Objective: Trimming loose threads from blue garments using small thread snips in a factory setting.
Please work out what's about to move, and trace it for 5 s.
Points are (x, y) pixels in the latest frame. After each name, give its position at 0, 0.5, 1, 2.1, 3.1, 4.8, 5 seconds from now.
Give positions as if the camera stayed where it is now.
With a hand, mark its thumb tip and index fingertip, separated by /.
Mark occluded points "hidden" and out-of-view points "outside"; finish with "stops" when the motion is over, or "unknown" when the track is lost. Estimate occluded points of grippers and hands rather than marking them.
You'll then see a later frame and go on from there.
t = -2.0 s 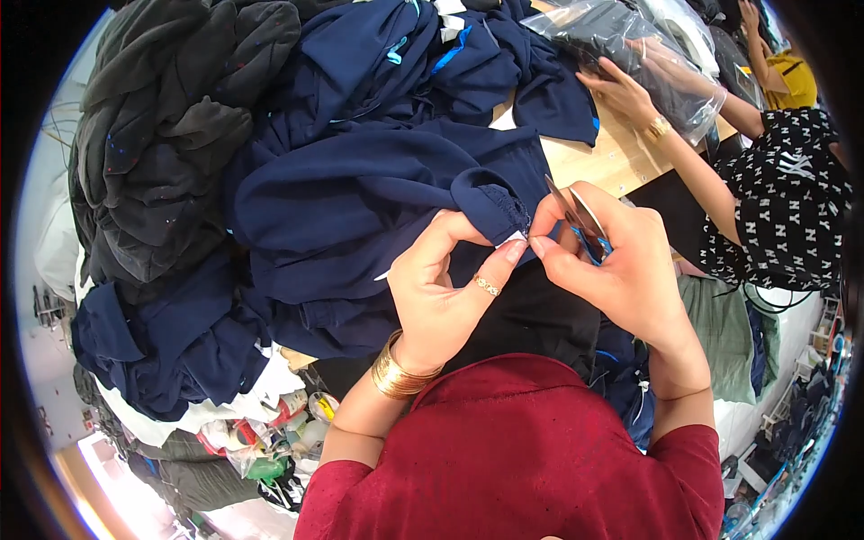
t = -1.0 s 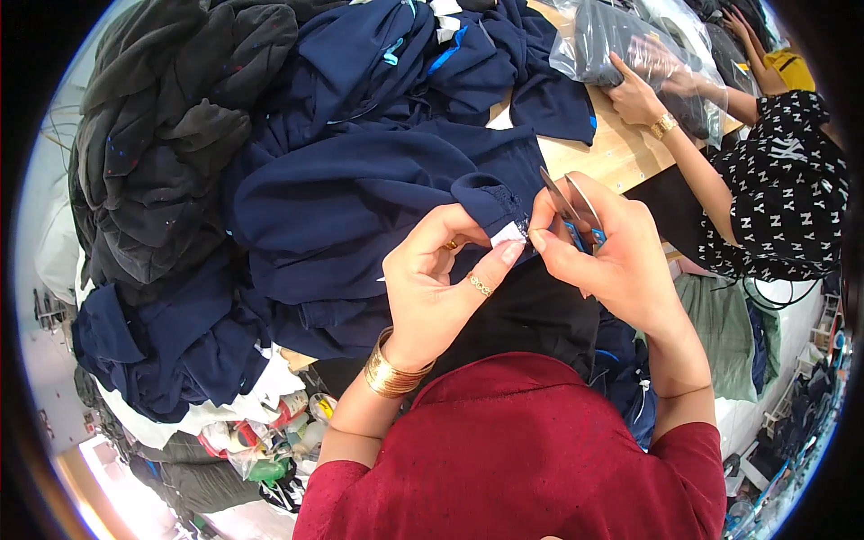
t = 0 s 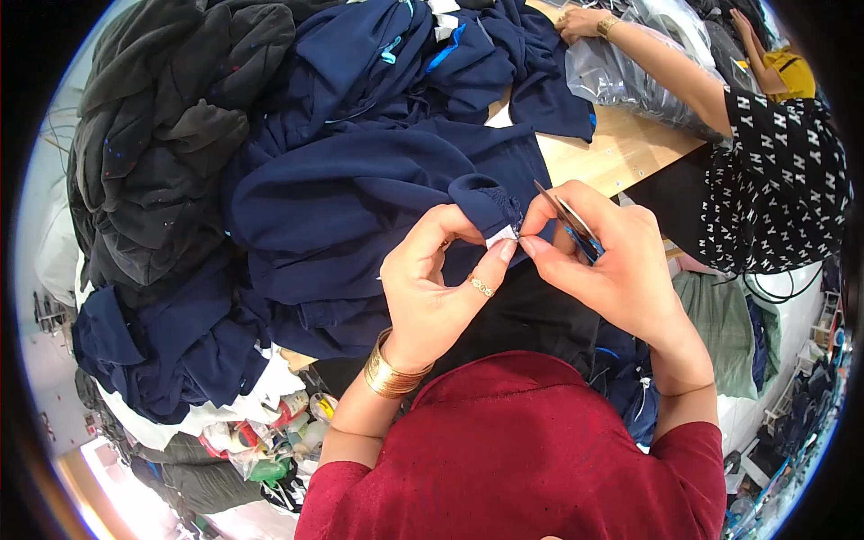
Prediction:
blue-handled thread snips: (575, 227) (570, 234) (567, 233) (566, 231) (573, 230) (543, 305) (548, 309)
left hand: (505, 247)/(494, 221) (506, 248)/(494, 226) (510, 248)/(499, 223) (510, 242)/(498, 209) (504, 246)/(486, 198) (506, 236)/(481, 209) (507, 237)/(483, 211)
right hand: (535, 247)/(544, 226) (538, 249)/(549, 224) (541, 243)/(546, 229) (537, 238)/(541, 224) (537, 242)/(543, 225) (529, 262)/(497, 300) (535, 259)/(500, 306)

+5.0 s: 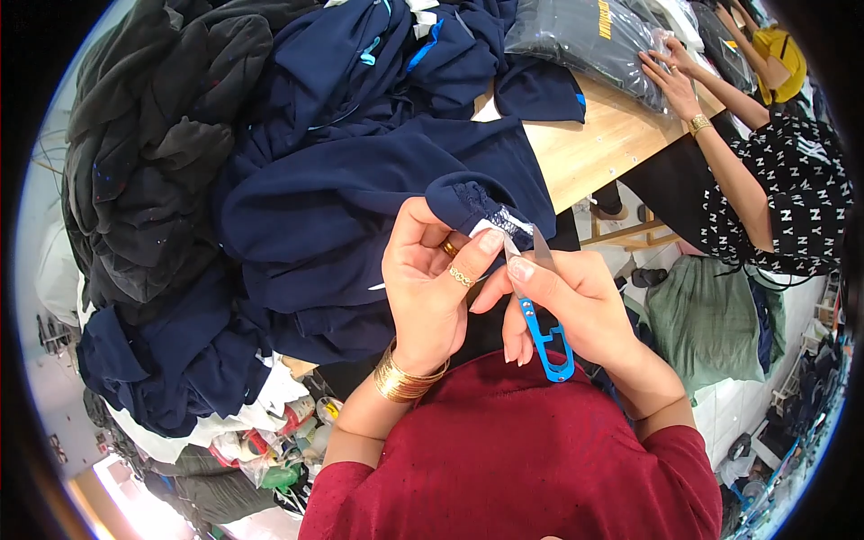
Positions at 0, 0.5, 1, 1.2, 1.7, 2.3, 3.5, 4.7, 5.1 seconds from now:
blue-handled thread snips: (539, 308) (533, 301) (532, 303) (532, 303) (531, 301) (530, 300) (531, 299) (533, 288) (531, 290)
right hand: (522, 258)/(489, 306) (523, 254)/(488, 299) (524, 256)/(489, 299) (521, 256)/(489, 299) (513, 266)/(491, 296) (512, 265)/(494, 297) (512, 258)/(495, 292) (511, 253)/(502, 275) (513, 251)/(495, 292)

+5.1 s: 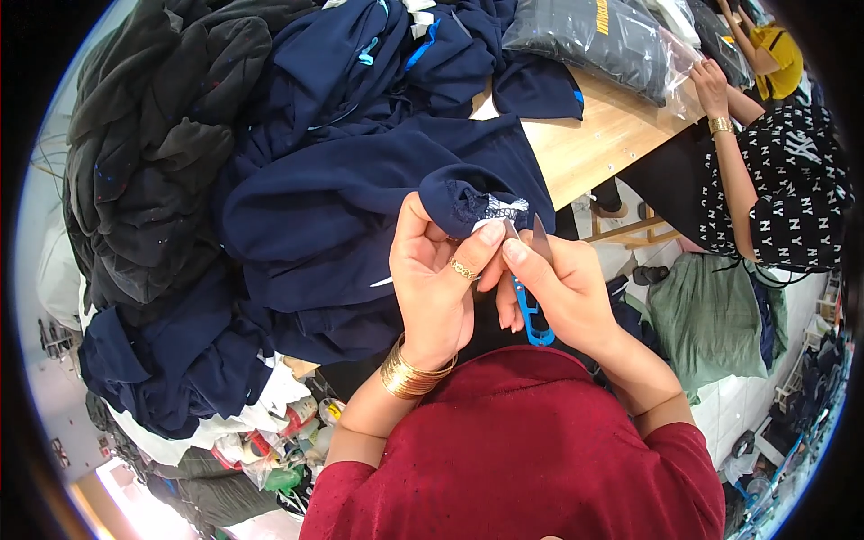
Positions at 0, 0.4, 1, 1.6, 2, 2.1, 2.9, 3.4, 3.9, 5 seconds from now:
blue-handled thread snips: (531, 283) (546, 279) (571, 235) (568, 228) (558, 226) (558, 225) (568, 226) (574, 228) (576, 229) (572, 236)
left hand: (494, 234)/(466, 212) (494, 221)/(460, 200) (496, 235)/(468, 194) (496, 234)/(481, 195) (496, 231)/(481, 194) (497, 231)/(483, 194) (496, 225)/(476, 188) (494, 226)/(473, 181) (494, 224)/(471, 178) (476, 229)/(480, 212)
right hand: (512, 244)/(494, 286) (507, 267)/(508, 273) (519, 228)/(521, 211) (518, 229)/(526, 209) (519, 225)/(536, 213) (521, 226)/(537, 214) (518, 219)/(525, 205) (525, 220)/(523, 207) (527, 214)/(526, 206) (528, 258)/(532, 233)

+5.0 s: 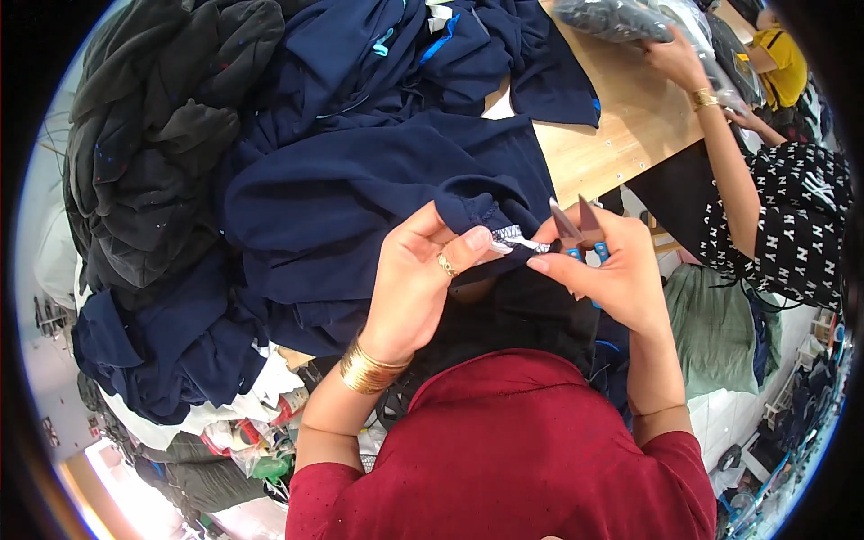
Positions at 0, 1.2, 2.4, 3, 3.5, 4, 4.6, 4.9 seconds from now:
blue-handled thread snips: (583, 246) (531, 295) (534, 298) (528, 295) (531, 296) (533, 296) (535, 295) (592, 274)
left hand: (488, 232)/(493, 214) (490, 235)/(465, 203) (496, 241)/(472, 210) (495, 232)/(475, 210) (500, 229)/(477, 215) (504, 232)/(481, 210) (504, 230)/(478, 209) (502, 233)/(474, 199)
right hand: (538, 264)/(543, 239) (514, 276)/(496, 277) (517, 267)/(498, 269) (508, 265)/(497, 273) (511, 270)/(499, 276) unknown

